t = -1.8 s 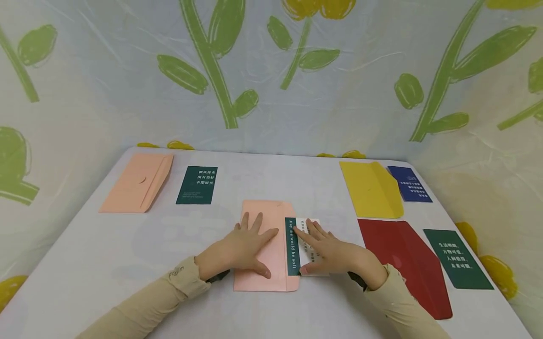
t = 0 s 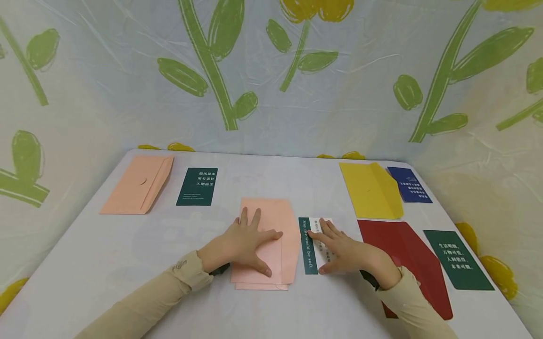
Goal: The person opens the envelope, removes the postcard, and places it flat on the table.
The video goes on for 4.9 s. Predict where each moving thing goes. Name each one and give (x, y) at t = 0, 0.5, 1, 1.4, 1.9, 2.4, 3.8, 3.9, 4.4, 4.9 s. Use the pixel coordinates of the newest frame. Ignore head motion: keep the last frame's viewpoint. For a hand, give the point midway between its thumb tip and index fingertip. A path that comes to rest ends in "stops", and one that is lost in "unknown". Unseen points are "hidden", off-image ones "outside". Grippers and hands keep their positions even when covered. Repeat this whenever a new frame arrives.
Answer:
pink envelope: (266, 240) (266, 234) (266, 225) (267, 217) (265, 202) (264, 199) (263, 208) (264, 207) (263, 204) (263, 201)
white postcard with green stripe: (318, 246) (318, 244) (319, 237) (319, 230) (318, 222) hidden (315, 215) stops
pink envelope: (261, 286) (261, 286) (261, 286) (261, 286) (261, 286) (261, 252) (260, 273) stops
left hand: (277, 254) (277, 249) (278, 240) (278, 229) (276, 219) (276, 227) (276, 237) (276, 233) (275, 222) (273, 225)
right hand: (315, 253) (315, 252) (315, 244) (314, 236) (313, 229) unknown

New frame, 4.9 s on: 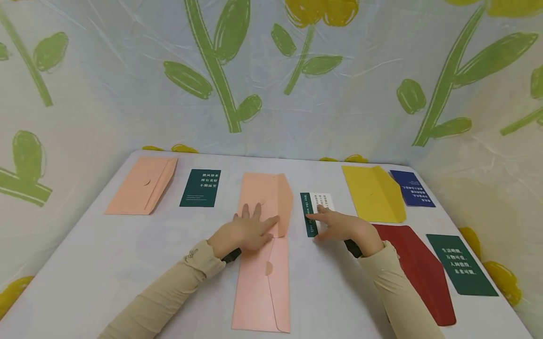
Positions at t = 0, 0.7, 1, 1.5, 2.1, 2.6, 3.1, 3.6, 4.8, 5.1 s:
pink envelope: (266, 203) (264, 196) (263, 194) (263, 191) stops
white postcard with green stripe: (318, 215) (316, 208) (316, 205) (313, 201) (312, 193) stops
right hand: (311, 229) (310, 222) (309, 226) (306, 221) (304, 210) (306, 209) (306, 209) (306, 208) (290, 214) (279, 247)

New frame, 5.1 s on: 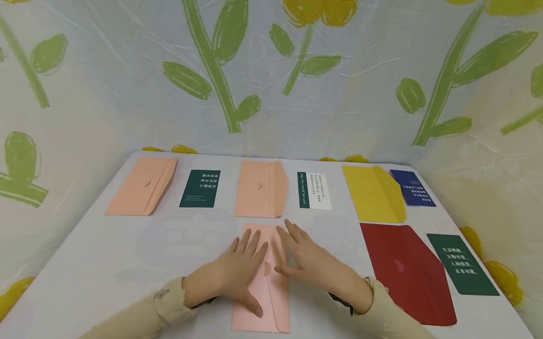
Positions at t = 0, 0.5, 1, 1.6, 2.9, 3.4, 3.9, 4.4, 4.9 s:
pink envelope: (262, 275) (259, 275) (252, 275) (251, 275) (255, 275) stops
left hand: (267, 278) (261, 279) (256, 278) unknown
right hand: (278, 247) (265, 281) (260, 284) (260, 282) (282, 284) (281, 285) (281, 284) (277, 286) (274, 281)

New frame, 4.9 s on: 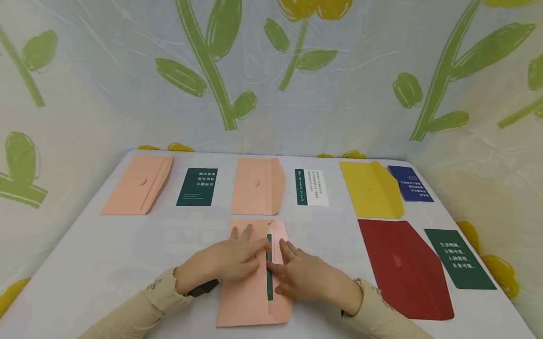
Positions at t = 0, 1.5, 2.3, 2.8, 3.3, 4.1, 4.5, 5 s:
dark green postcard: (270, 267) (283, 272) (282, 269) (283, 269) (288, 269) (290, 270) (293, 271) (300, 272)
left hand: (264, 255) (263, 257) (271, 272) (269, 272) (268, 272) (268, 273) (271, 274) (275, 278)
right hand: (272, 279) (281, 275) (276, 279) (278, 280) (286, 281) (282, 277) (285, 278) (291, 279)

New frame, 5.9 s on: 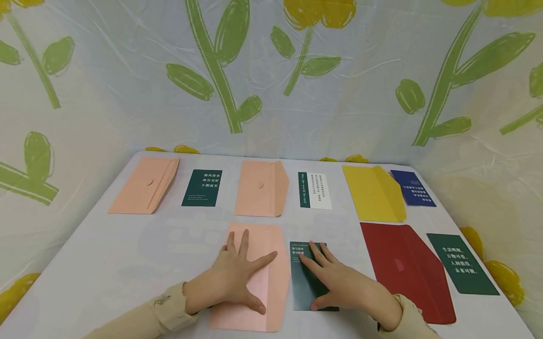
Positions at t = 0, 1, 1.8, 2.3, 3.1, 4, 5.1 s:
pink envelope: (252, 276) (245, 275) (231, 274) (211, 280) (166, 283) (116, 286) (98, 280)
dark green postcard: (312, 275) (313, 276) (306, 274) (293, 273) (264, 276) (222, 280) (172, 280)
left hand: (272, 283) (260, 287) (243, 290) (223, 294) (175, 298) (121, 300) (103, 289)
right hand: (304, 283) (318, 272) (312, 277) (300, 277) (270, 281) (228, 284) (178, 285)

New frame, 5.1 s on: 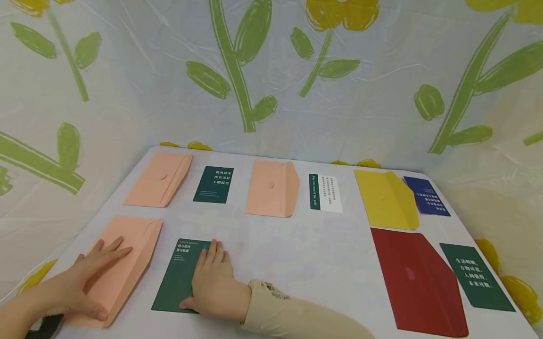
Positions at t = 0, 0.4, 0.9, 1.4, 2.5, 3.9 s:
left hand: (118, 279) (120, 278) (130, 278) (130, 279) (127, 277) (125, 275)
right hand: (189, 279) (186, 278) (183, 279) (181, 279) stops

